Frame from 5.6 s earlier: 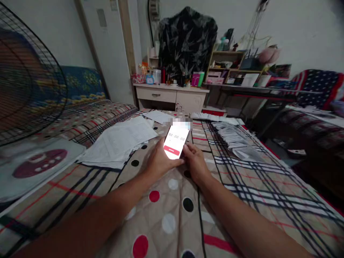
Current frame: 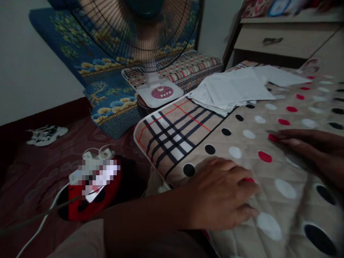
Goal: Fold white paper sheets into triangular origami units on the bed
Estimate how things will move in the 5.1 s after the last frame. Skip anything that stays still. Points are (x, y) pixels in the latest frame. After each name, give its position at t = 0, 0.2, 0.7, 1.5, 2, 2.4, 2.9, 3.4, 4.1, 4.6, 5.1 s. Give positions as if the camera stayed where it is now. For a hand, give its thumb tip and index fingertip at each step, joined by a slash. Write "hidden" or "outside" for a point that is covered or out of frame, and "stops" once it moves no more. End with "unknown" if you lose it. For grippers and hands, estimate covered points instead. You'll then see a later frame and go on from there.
white printed paper sheet: (239, 87) (239, 87) (239, 87) (257, 72) (248, 81) (249, 78) (313, 99) (336, 111) (315, 129) (317, 131) (328, 125)
left hand: (261, 213)/(255, 193) (294, 234)/(288, 206) (294, 93)/(296, 85) (276, 98)/(280, 90) (254, 102)/(247, 94) (257, 91)/(250, 93) (301, 106)/(307, 111) (294, 114)/(309, 120) (270, 121)/(287, 127) (270, 121)/(287, 127) (275, 122)/(290, 128)
right hand: (289, 137)/(281, 133) (288, 138)/(280, 133) (292, 137)/(280, 133) (294, 137)/(283, 133) (295, 137)/(283, 133) (293, 138)/(282, 134) outside outside unknown

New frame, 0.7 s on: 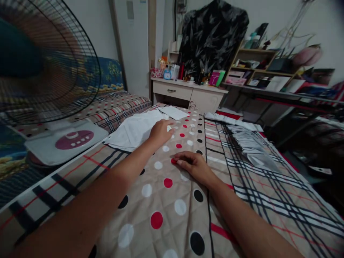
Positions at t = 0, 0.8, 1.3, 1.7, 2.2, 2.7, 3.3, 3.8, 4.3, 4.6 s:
white printed paper sheet: (146, 123) (155, 116) (156, 121) (155, 119) (180, 132) (191, 137) (192, 147) stops
left hand: (174, 129)/(175, 124) (169, 132)/(170, 126) (162, 135)/(158, 129) (160, 128)/(159, 129) (178, 137)/(181, 140) (178, 142)/(185, 145) (172, 147)/(180, 150) (172, 148)/(180, 150) (174, 148)/(181, 151) (177, 149)/(184, 148)
right hand: (176, 161)/(174, 158) (179, 160)/(174, 159) (179, 160)/(174, 159) (179, 161)/(173, 159) (203, 141)/(198, 141) (210, 142)/(209, 151) (198, 173)/(188, 173) unknown

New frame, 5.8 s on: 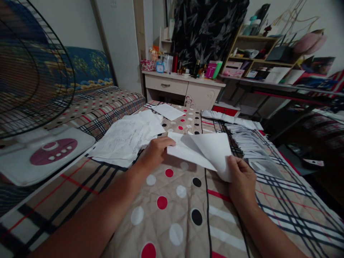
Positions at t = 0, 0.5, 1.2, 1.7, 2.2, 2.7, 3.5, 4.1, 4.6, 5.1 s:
white printed paper sheet: (211, 150) (208, 154) (190, 162) (190, 161) (192, 165) (191, 164) (194, 163) (195, 165) stops
white printed paper sheet: (183, 149) (137, 133) (130, 144) stops
left hand: (171, 146)/(177, 147) (125, 133)/(127, 130) (153, 178)/(166, 155) (173, 166)/(173, 164) (179, 158)/(175, 158) (180, 159)/(174, 158) (180, 154)/(178, 155) stops
right hand: (228, 156)/(226, 160) (220, 159)/(218, 162) (196, 186)/(195, 189) (205, 174)/(199, 177) (206, 168)/(210, 174) (207, 164)/(210, 164) (214, 160)/(213, 166) stops

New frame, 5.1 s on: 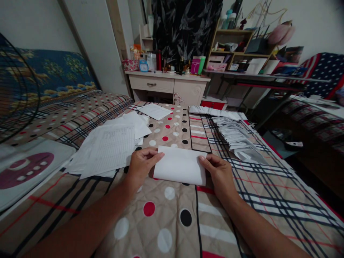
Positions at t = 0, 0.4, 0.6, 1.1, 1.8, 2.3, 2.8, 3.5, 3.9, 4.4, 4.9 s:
white printed paper sheet: (181, 166) (180, 166) (180, 165) (180, 166) (180, 166) (180, 170) (178, 172) (173, 170) (178, 172) (179, 173) (180, 150)
left hand: (164, 154)/(161, 157) (164, 154)/(160, 156) (164, 153)/(159, 156) (164, 154)/(159, 156) (164, 154)/(159, 158) (165, 158)/(159, 150) (164, 160)/(168, 156) (168, 179)/(172, 161) (167, 183)/(173, 161) (171, 181)/(171, 157) (187, 169)/(184, 164)
right hand: (199, 157)/(202, 163) (198, 158)/(202, 164) (198, 158)/(202, 164) (200, 158)/(202, 164) (199, 158)/(202, 165) (196, 160)/(202, 168) (196, 163)/(199, 168) (164, 182)/(173, 157) (156, 225)/(175, 174) (190, 168)/(200, 151) (195, 154)/(205, 145)

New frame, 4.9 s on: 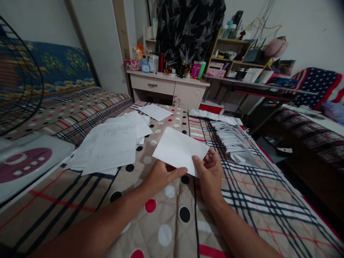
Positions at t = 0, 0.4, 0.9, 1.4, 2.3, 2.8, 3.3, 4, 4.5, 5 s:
white printed paper sheet: (181, 150) (174, 145) (185, 146) (189, 145) (198, 158) (176, 158) (172, 154) (175, 164) (177, 157) (175, 154)
left hand: (187, 169)/(184, 165) (183, 162)/(177, 165) (170, 155)/(169, 164) (179, 160)/(176, 169) (175, 161)/(163, 138) (172, 168)/(180, 164) (165, 160)/(174, 153) (172, 173)/(178, 169) (170, 159)/(167, 162) (168, 154)/(166, 157)
right hand: (195, 156)/(205, 147) (181, 163)/(183, 172) (194, 159)/(197, 166) (194, 157)/(193, 163) (206, 152)/(208, 159) (200, 153)/(195, 150) outside (192, 173)/(181, 171) (188, 160)/(189, 166) (186, 156)/(188, 160)

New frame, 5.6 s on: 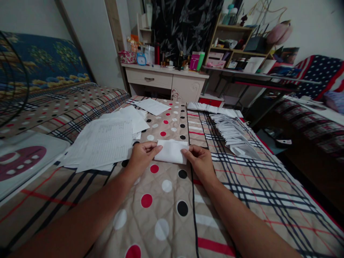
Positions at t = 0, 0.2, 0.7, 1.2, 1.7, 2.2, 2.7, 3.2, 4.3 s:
right hand: (183, 150)/(186, 156) (186, 148)/(187, 150) (184, 149)/(189, 155) (185, 148)/(190, 153) (186, 148)/(191, 154) (187, 148)/(192, 154) (187, 148)/(193, 153) (188, 147)/(193, 154) (188, 148)/(197, 141)

